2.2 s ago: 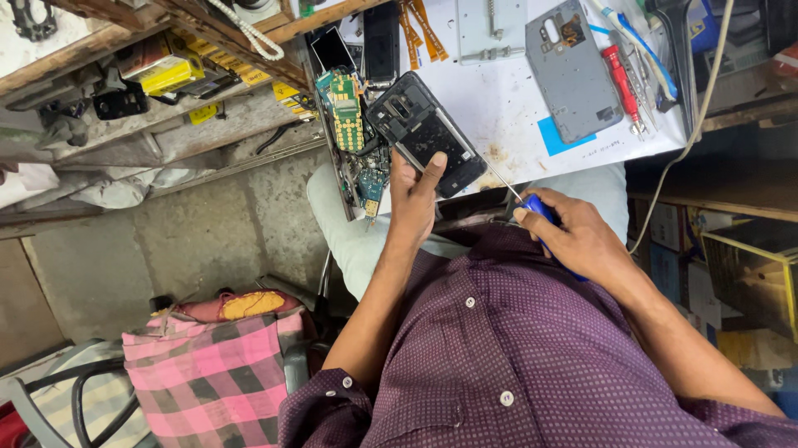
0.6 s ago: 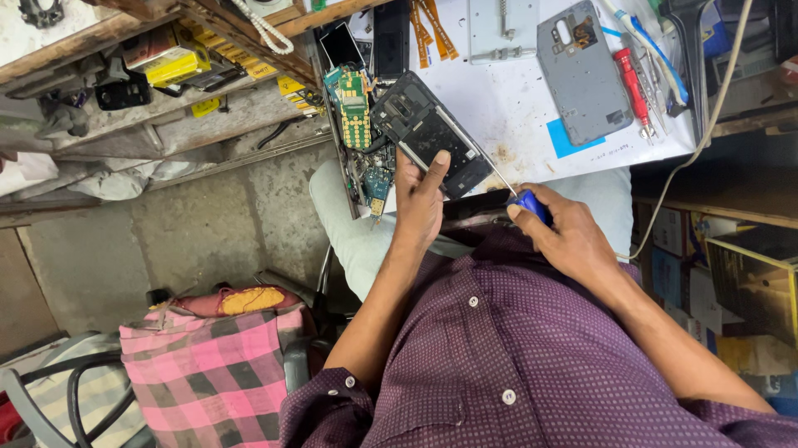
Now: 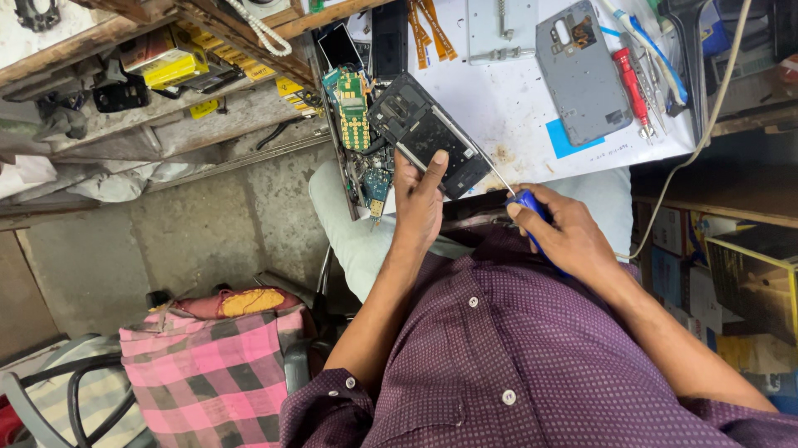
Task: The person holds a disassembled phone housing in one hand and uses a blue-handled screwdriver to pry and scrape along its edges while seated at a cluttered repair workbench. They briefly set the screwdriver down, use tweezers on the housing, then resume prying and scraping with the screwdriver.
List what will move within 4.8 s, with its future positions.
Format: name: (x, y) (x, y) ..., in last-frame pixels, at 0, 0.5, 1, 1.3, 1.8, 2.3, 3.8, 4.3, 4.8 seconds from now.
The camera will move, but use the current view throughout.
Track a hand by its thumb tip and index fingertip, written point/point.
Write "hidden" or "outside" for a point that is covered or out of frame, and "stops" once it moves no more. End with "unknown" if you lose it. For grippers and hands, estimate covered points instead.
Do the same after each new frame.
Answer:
blue-handled screwdriver: (529, 205) (516, 191) (510, 183) (512, 183) (513, 176) (511, 167) (530, 161) (528, 163) (520, 174)
left hand: (442, 156)/(422, 128) (445, 158)/(425, 127) (445, 156)/(425, 127) (446, 159)/(427, 130) (450, 160)/(432, 132) (455, 162)/(437, 135) (461, 158)/(444, 137) (462, 158)/(441, 133) (457, 156)/(433, 128)
right hand: (513, 209)/(509, 199) (499, 195)/(500, 187) (492, 188)/(494, 183) (494, 187)/(497, 177) (492, 182)/(501, 163) (491, 173)/(499, 167) (495, 161)/(518, 139) (489, 169)/(516, 141) (475, 194)/(506, 142)

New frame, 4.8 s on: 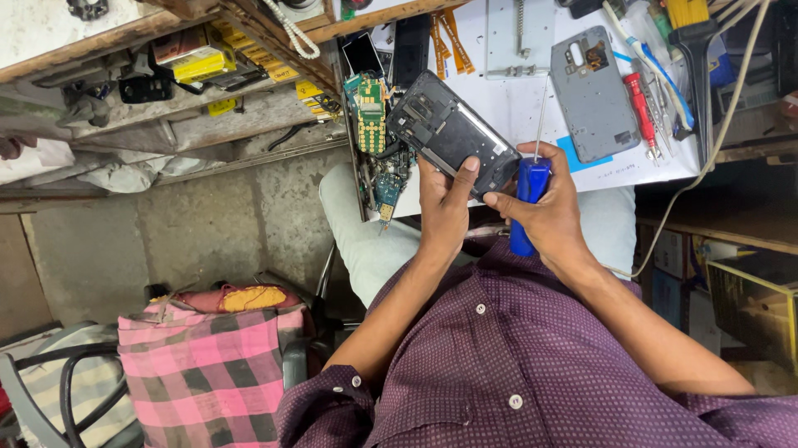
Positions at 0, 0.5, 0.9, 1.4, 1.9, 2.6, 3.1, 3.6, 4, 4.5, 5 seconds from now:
black phone housing: (453, 136) (444, 133) (440, 134) (441, 134) (443, 137) (444, 151) (447, 154) (447, 153) (453, 156) stops
blue-handled screwdriver: (532, 182) (547, 186) (560, 233) (549, 234) (548, 233) (553, 221) (543, 215) (554, 217) (548, 218) (548, 216) (557, 223)
left hand: (472, 160)/(449, 132) (461, 157)/(443, 133) (457, 153)/(440, 133) (452, 153)/(434, 125) (456, 155)/(437, 128) (461, 160)/(451, 141) (465, 162)/(453, 130) (463, 162)/(451, 126) (470, 164)/(457, 128) (472, 166)/(464, 131) (468, 165)/(456, 126)
right hand: (486, 199)/(519, 149) (526, 186)/(538, 153) (554, 228)/(544, 207) (535, 238)/(541, 213) (537, 238)/(539, 219) (539, 223)/(539, 198) (529, 212)/(531, 195) (542, 214)/(539, 198) (536, 213)/(532, 198) (537, 210)/(533, 198) (547, 222)/(541, 206)

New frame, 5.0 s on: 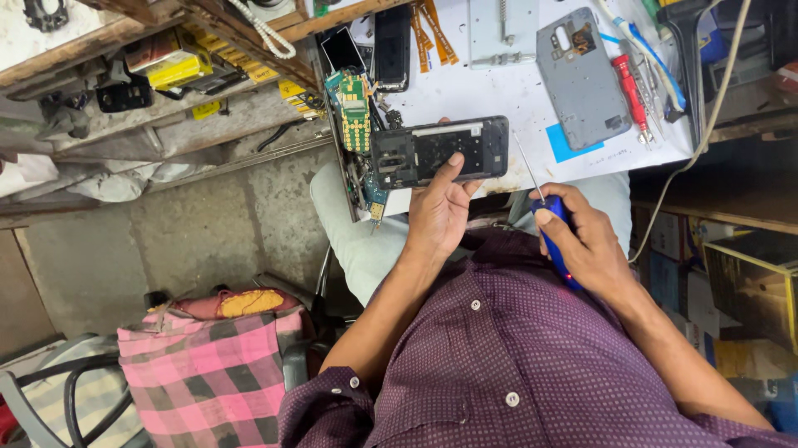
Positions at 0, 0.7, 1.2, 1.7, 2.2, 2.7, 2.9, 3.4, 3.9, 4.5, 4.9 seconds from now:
black phone housing: (441, 153) (454, 160) (457, 160) (459, 160) (458, 163) (459, 165) (457, 165) (459, 167) (458, 166) (455, 165) (452, 161)
blue-handled screwdriver: (551, 215) (546, 212) (547, 213) (544, 215) (551, 218) (550, 222) (555, 222) (551, 224) (557, 222) (562, 216) (570, 215)
left hand: (458, 161)/(444, 121) (473, 167)/(462, 131) (475, 167)/(467, 134) (476, 168)/(470, 138) (475, 171)/(468, 140) (476, 172)/(471, 142) (475, 173)/(470, 142) (477, 174)/(471, 144) (478, 171)/(472, 142) (472, 172)/(466, 144) (469, 173)/(459, 141)

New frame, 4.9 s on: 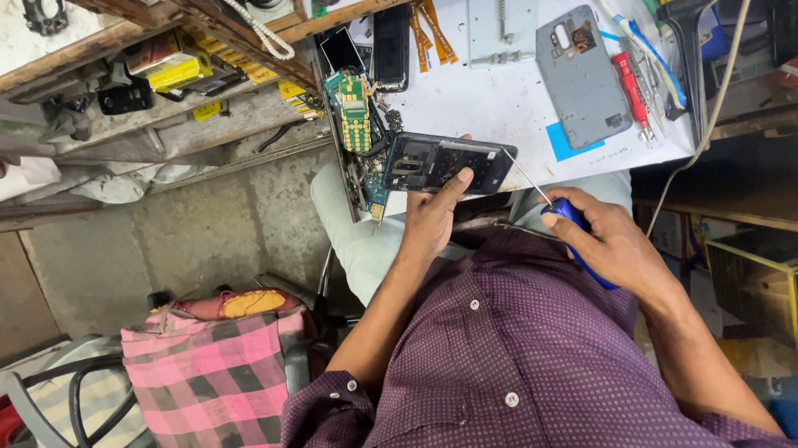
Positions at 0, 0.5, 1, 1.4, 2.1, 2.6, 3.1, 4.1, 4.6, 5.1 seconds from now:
black phone housing: (450, 164) (452, 165) (452, 164) (460, 168) (463, 168) (469, 173) (468, 173) (414, 140) (422, 144) (429, 147)
blue-handled screwdriver: (567, 218) (566, 215) (580, 219) (565, 212) (552, 205) (547, 201) (543, 200) (539, 219) (546, 217) (549, 214)
left hand: (467, 176)/(457, 144) (470, 177)/(461, 145) (469, 176)/(462, 146) (480, 182)/(474, 153) (482, 183)/(478, 159) (489, 189)/(490, 162) (489, 190)/(490, 164) (426, 146)/(423, 122) (437, 149)/(433, 124) (445, 152)/(435, 125)
right hand: (547, 220)/(545, 199) (545, 221)/(540, 198) (559, 224)/(556, 204) (542, 225)/(542, 204) (529, 216)/(529, 192) (524, 212)/(524, 186) (521, 209)/(524, 181) (520, 224)/(520, 207) (526, 223)/(527, 200) (532, 222)/(533, 198)

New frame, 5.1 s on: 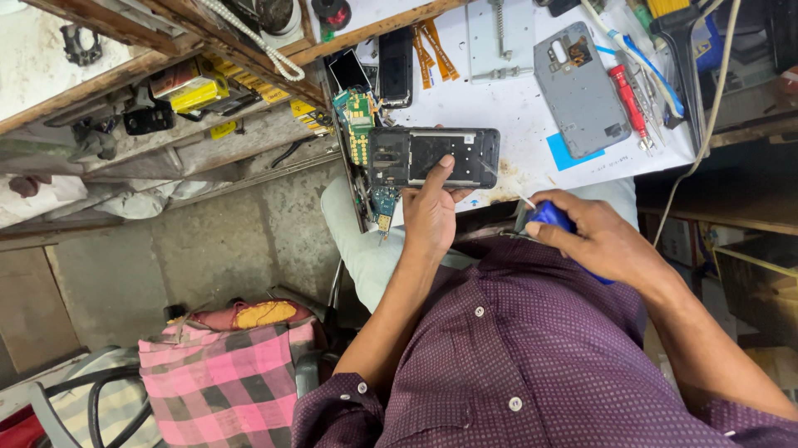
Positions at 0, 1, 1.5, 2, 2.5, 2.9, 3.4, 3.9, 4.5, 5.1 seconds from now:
black phone housing: (434, 158) (425, 158) (424, 157) (461, 167) (485, 219) (471, 197) (460, 187) (458, 197) (463, 199) (501, 192)
blue-handled screwdriver: (550, 219) (559, 233) (567, 221) (562, 168) (562, 159) (569, 166) (535, 223) (545, 222) (553, 210) (596, 159)
left hand: (448, 163)/(439, 137) (437, 162)/(435, 151) (436, 160)/(431, 144) (467, 181)/(448, 136) (456, 217)/(483, 190) (478, 181)/(466, 155) (462, 169)/(439, 132) (464, 177)/(437, 126) (470, 179)/(442, 128) (497, 219)/(485, 195)
right hand: (533, 227)/(535, 204) (540, 244)/(538, 223) (548, 227)/(545, 210) (516, 179)/(549, 145) (525, 187)/(538, 143) (555, 159)/(548, 144) (522, 231)/(523, 200) (528, 231)/(530, 200) (534, 216)/(536, 188) (543, 182)/(567, 139)

